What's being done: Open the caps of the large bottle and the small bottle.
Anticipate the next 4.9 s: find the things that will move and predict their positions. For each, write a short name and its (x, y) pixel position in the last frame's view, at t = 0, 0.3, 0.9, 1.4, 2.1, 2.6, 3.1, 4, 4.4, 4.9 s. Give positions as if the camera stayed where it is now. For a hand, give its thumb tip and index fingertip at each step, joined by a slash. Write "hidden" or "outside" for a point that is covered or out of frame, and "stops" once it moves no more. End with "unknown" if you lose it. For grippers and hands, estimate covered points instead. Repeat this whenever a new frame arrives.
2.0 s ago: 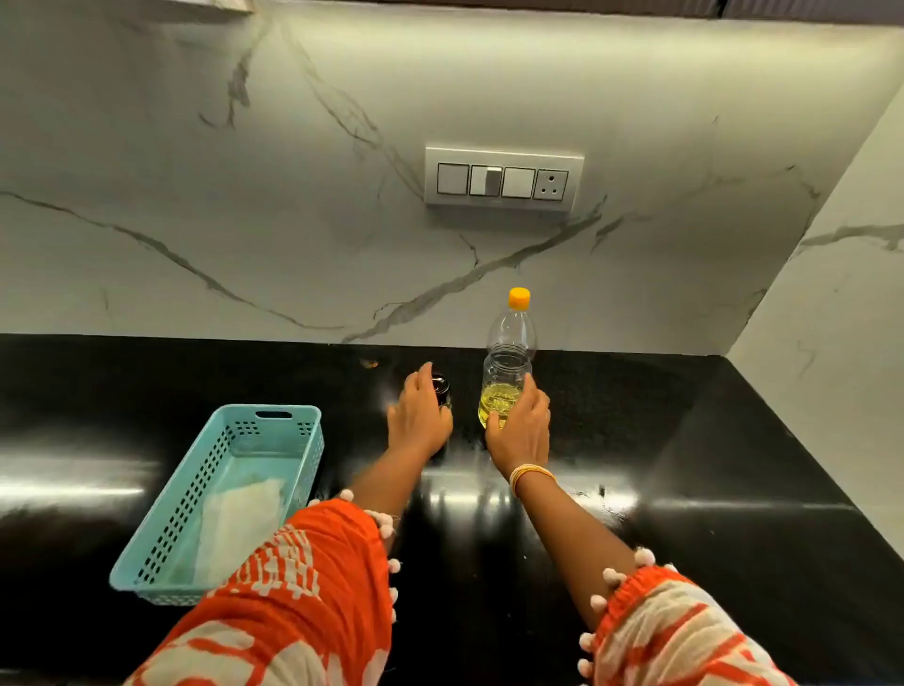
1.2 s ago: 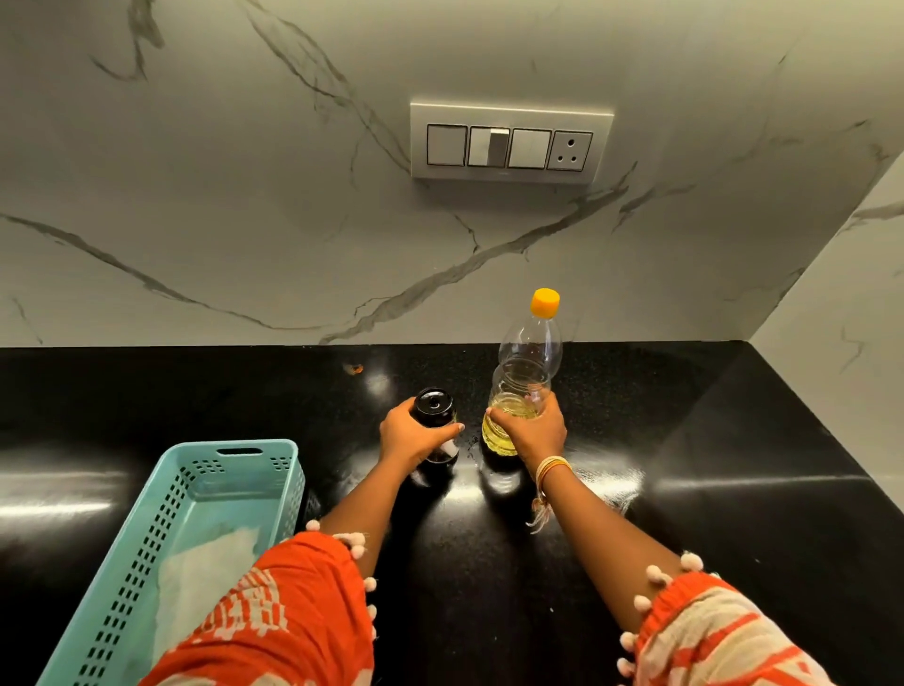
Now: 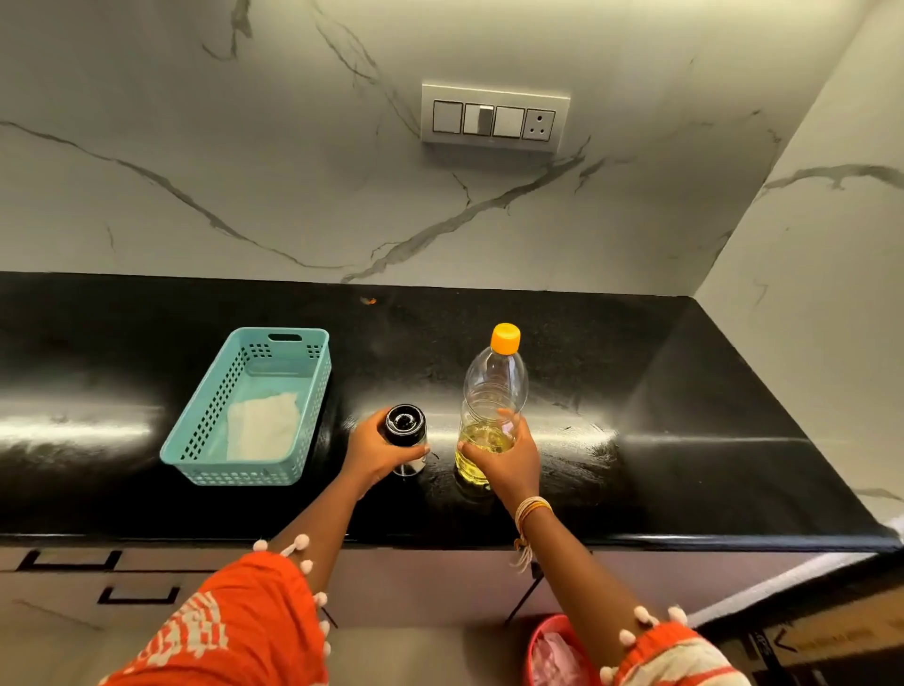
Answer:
yellow bottle cap: (506, 337) (509, 337) (506, 335) (506, 332) (505, 331) (504, 329) (506, 328) (505, 329) (505, 327) (551, 415)
left hand: (430, 454)/(409, 420) (434, 459)/(408, 418) (472, 375)/(455, 340) (511, 359)/(511, 346) (511, 357)/(516, 344) (517, 359)/(518, 341) (514, 359)/(518, 341) (516, 362)/(518, 342) (517, 362)/(518, 342) (524, 371)/(516, 346)
right hand: (462, 445)/(494, 414) (458, 452)/(494, 423) (516, 391)/(529, 369) (486, 333)/(511, 335) (498, 337)/(504, 324) (511, 334)/(495, 310) (492, 337)/(506, 306) (500, 340)/(518, 304) (500, 332)/(504, 303) (560, 405)/(548, 416)

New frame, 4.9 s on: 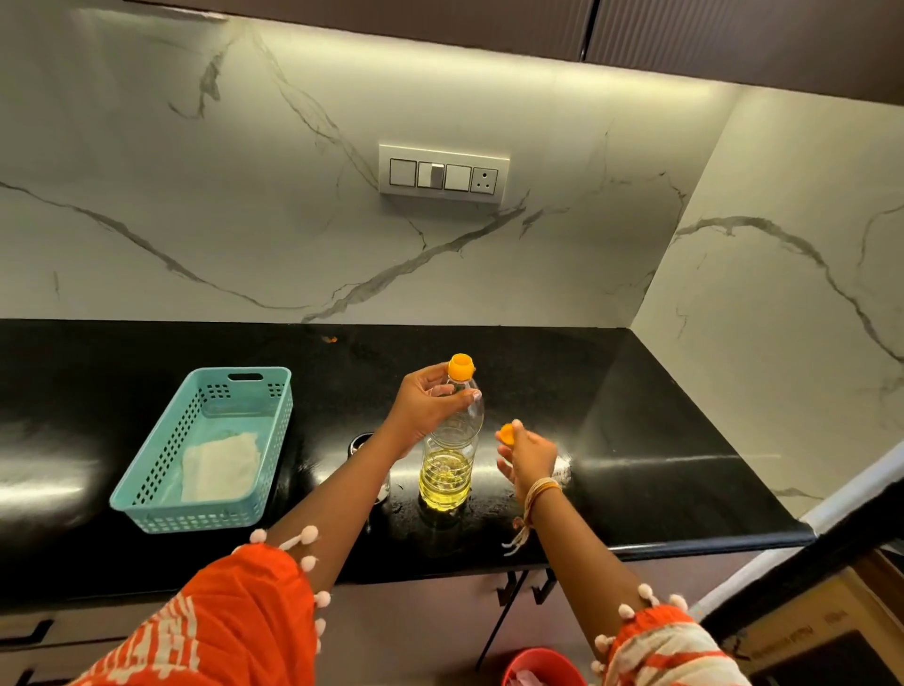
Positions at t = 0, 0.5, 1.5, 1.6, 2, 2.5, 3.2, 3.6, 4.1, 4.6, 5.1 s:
yellow bottle cap: (507, 434) (502, 482) (493, 485) stops
black stopper lid: (362, 447) (362, 447) (362, 447) (362, 447) (362, 447) (359, 449) (360, 437) (365, 433) (436, 484) (504, 499) (530, 493)
left hand: (478, 392)/(471, 369) (481, 410)/(464, 374) (447, 465)/(414, 417) (428, 471)/(408, 434) (355, 476)/(355, 455) (385, 468)/(360, 431) (384, 465)/(370, 429) (376, 474)/(354, 436) (375, 499)/(378, 487) (487, 508)/(490, 485) (531, 496)/(523, 479)
right hand: (514, 424)/(504, 435) (505, 472)/(507, 479) (488, 486)/(481, 503) (479, 485)/(472, 497) (423, 475)/(419, 486) (372, 444)/(371, 430) (374, 427)/(373, 429) (379, 434)/(373, 431) (442, 493)/(436, 493) (508, 510)/(498, 516) (550, 503)/(535, 508)

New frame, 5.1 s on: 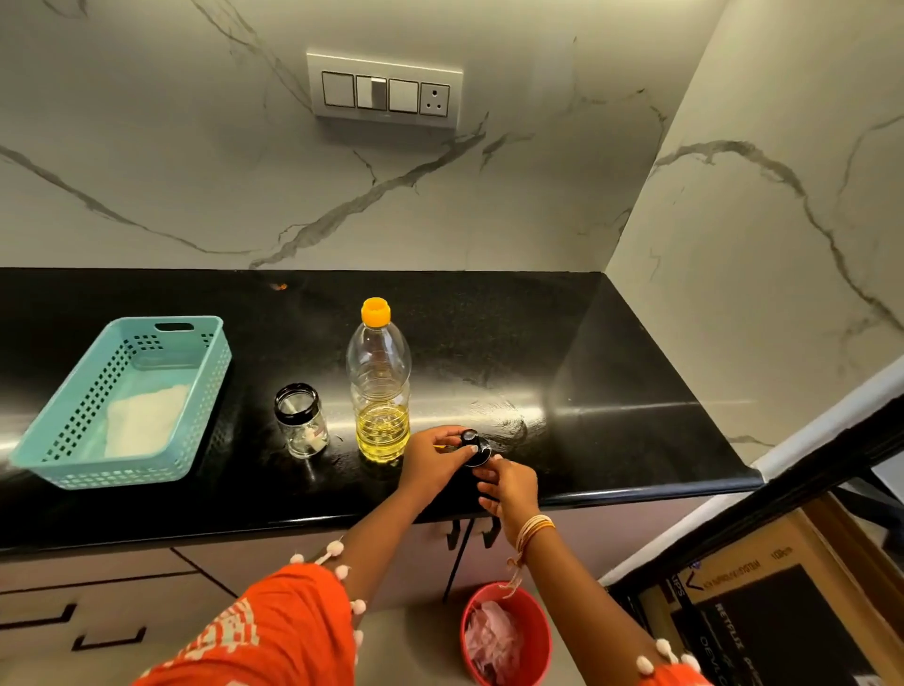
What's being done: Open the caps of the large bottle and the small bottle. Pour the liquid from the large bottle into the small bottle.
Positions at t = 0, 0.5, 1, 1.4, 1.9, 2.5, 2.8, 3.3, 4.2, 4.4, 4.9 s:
large clear plastic oil bottle: (380, 386) (380, 386) (380, 386) (380, 386) (380, 386) (379, 381) (372, 375) (376, 353) (403, 342) (399, 333) (392, 315)
left hand: (473, 451)/(467, 434) (484, 450)/(479, 429) (443, 456)/(440, 443) (368, 453)/(365, 465) (296, 430)/(275, 399) (325, 397)/(301, 375) (327, 402)/(306, 383) stops
right hand: (493, 458)/(477, 463) (505, 457)/(494, 463) (485, 450)/(473, 452) (398, 422)/(417, 399) (345, 391)/(409, 349) (347, 384)/(387, 349) (344, 381)/(368, 343) (361, 380)/(363, 333) (391, 369)/(365, 335) (388, 360)/(358, 328) (378, 347)/(344, 319)

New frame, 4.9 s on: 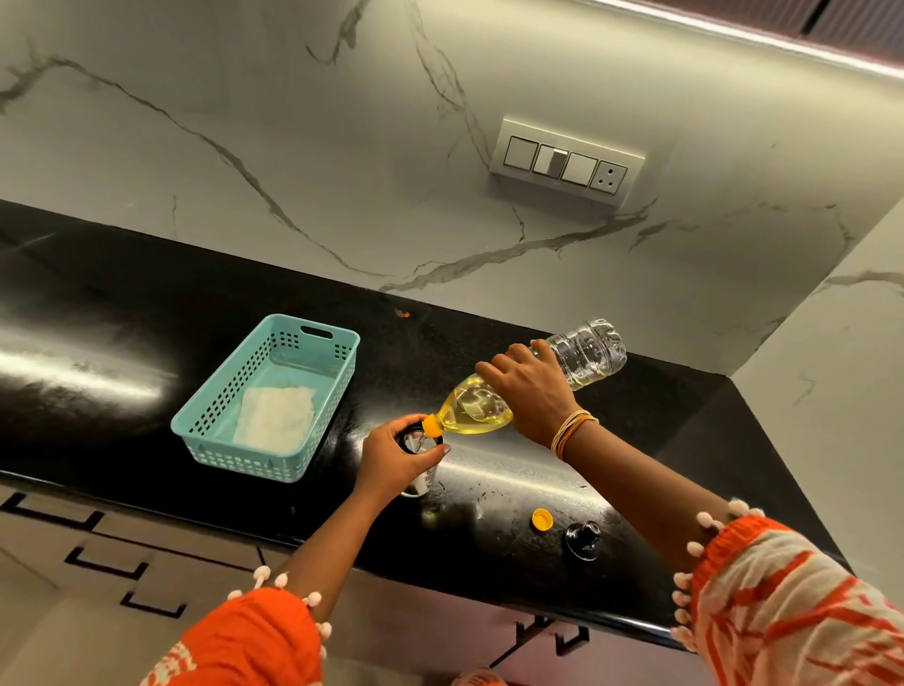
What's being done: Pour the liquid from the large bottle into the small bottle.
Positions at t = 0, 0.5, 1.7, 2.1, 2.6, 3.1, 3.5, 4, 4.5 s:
large clear plastic oil bottle: (533, 378) (520, 369) (508, 363) (509, 361) (508, 359) (512, 357) (511, 356) (512, 360) (528, 406)
right hand: (511, 406)/(486, 370) (505, 395)/(477, 365) (500, 391)/(465, 359) (501, 390)/(468, 358) (501, 386)/(467, 355) (503, 386)/(470, 352) (504, 387)/(469, 352) (503, 392)/(470, 357) (515, 429)/(491, 385)

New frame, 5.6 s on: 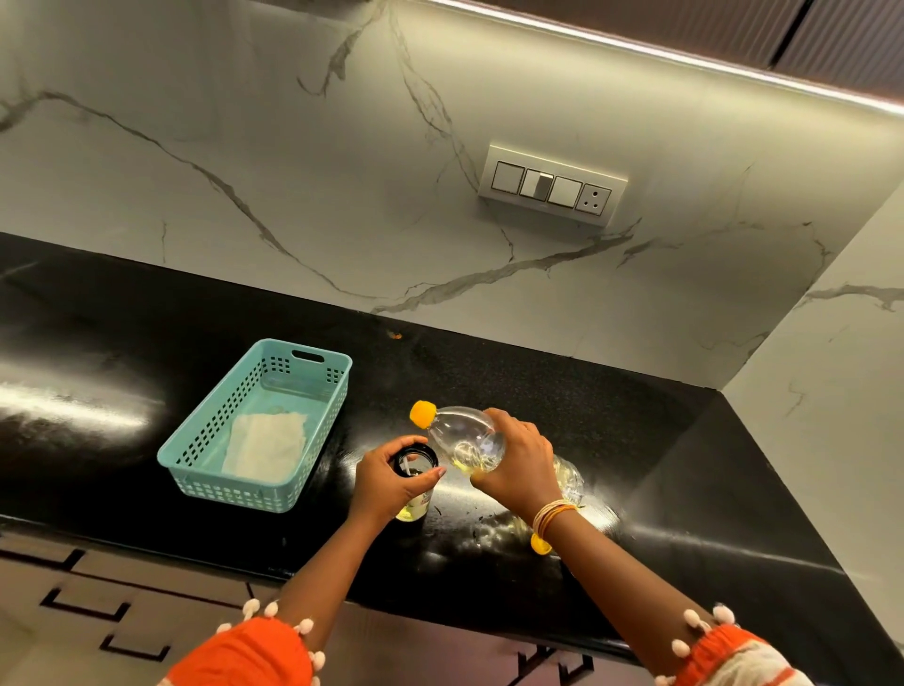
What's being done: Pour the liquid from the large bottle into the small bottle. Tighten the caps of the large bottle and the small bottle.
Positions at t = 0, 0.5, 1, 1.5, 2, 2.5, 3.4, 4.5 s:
large clear plastic oil bottle: (501, 455) (484, 437) (488, 448) stops
small glass bottle with black rim: (412, 482) (413, 482) (413, 483) (413, 487) (422, 504) stops
yellow bottle cap: (540, 543) (540, 543) (540, 543) (540, 543) (540, 543) (537, 539) (536, 365) (514, 364)
left hand: (442, 476)/(429, 446) (442, 474)/(427, 446) (441, 474)/(426, 445) (441, 477)/(427, 447) (451, 494)/(437, 461) (454, 493)/(437, 459) (522, 395)/(522, 372) (518, 395)/(521, 373)
right hand: (472, 470)/(482, 414) (461, 444)/(487, 398) (465, 452)/(498, 409) (469, 482)/(516, 429) (550, 541)/(553, 508) (544, 540)/(537, 526) (526, 374)/(540, 354) (505, 372)/(511, 349)

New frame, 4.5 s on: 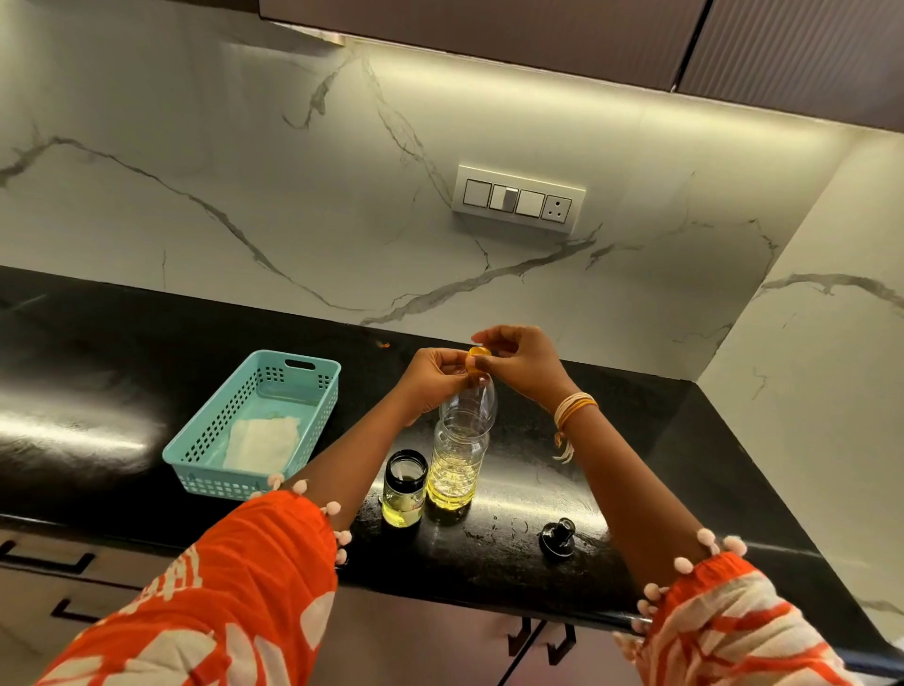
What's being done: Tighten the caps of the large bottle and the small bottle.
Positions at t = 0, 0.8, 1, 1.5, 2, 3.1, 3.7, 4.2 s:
large clear plastic oil bottle: (462, 437) (462, 436) (461, 436) (462, 434) (472, 427) (490, 402) stops
yellow bottle cap: (479, 354) (479, 355) (481, 354) (480, 360) (488, 355) (504, 337) stops
left hand: (484, 380)/(486, 362) (483, 379)/(484, 359) (484, 378)/(483, 359) (480, 393)/(480, 361) (478, 402)/(478, 356) (491, 446)/(483, 431) (536, 537)/(540, 518) (518, 531)/(527, 515)
right hand: (470, 360)/(476, 340) (474, 363)/(474, 343) (475, 359)/(473, 340) (473, 418)/(484, 381) (457, 434)/(483, 402) (524, 464)/(541, 435) (543, 553)/(573, 515) (537, 538)/(560, 510)

